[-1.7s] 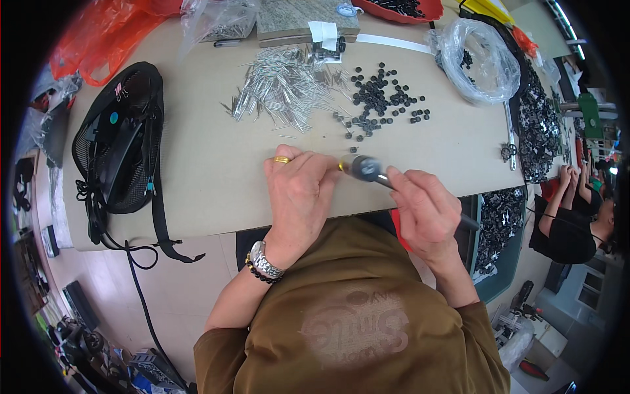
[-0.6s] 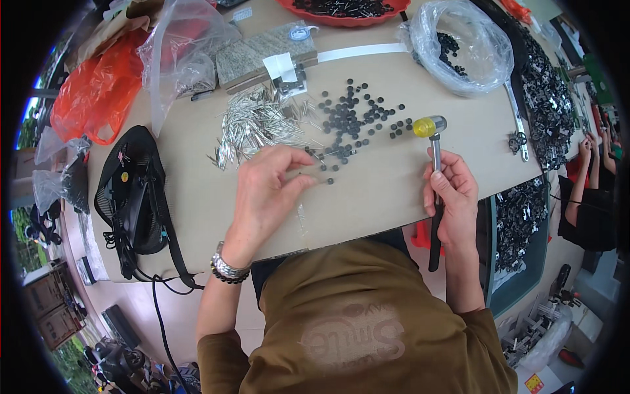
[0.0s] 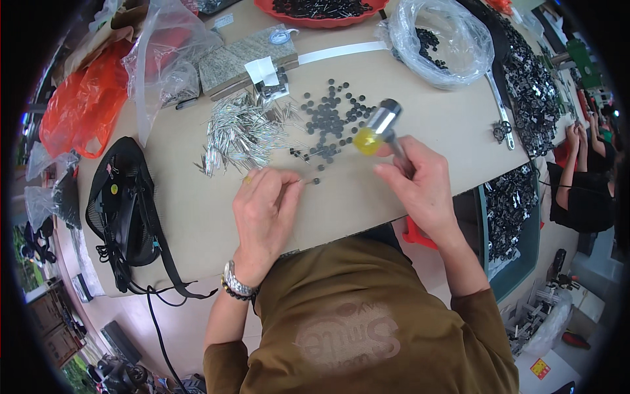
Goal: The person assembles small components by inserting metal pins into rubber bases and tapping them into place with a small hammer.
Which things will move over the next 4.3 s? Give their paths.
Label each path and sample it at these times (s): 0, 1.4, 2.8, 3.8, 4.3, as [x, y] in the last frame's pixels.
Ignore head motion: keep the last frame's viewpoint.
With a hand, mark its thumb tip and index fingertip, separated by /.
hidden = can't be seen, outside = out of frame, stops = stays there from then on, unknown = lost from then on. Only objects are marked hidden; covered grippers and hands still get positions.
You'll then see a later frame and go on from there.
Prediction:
small hammer with yellow tip: [396, 148] [376, 155] [356, 190] [390, 190] [420, 159]
left hand: [296, 185]/[293, 184] [323, 208]/[322, 206] [325, 208]/[326, 203] [320, 208]/[320, 206] outside
right hand: [383, 170]/[386, 156] [376, 168]/[377, 159] [345, 215]/[342, 186] [390, 203]/[380, 169] [420, 160]/[404, 144]

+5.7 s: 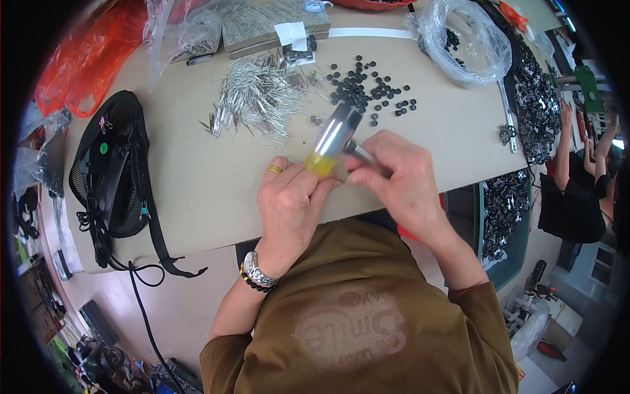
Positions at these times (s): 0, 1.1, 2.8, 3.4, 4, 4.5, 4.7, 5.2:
small hammer with yellow tip: [362, 156] [344, 173] [344, 173] [376, 189] [425, 151] [427, 146] [413, 129] [370, 118]
left hand: [328, 182]/[324, 179] [327, 183]/[326, 183] [330, 183]/[326, 179] [328, 183]/[325, 182] [320, 163]/[313, 164] outside [319, 132]/[320, 111] [337, 153]/[336, 150]
right hand: [351, 177]/[357, 163] [336, 186]/[346, 175] [337, 187]/[341, 170] [388, 195]/[369, 158] [422, 165]/[417, 136] [423, 146]/[411, 136] [405, 141]/[404, 128] [378, 130]/[382, 125]

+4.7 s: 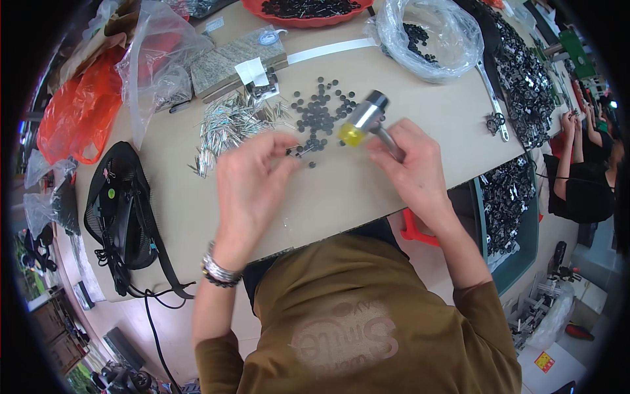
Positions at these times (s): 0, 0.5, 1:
small hammer with yellow tip: [386, 140] [344, 136] [358, 151]
left hand: [290, 161]/[288, 141] [314, 176]/[312, 173] [307, 199]/[304, 199]
right hand: [380, 153]/[376, 140] [353, 146]/[356, 140] [362, 170]/[359, 158]

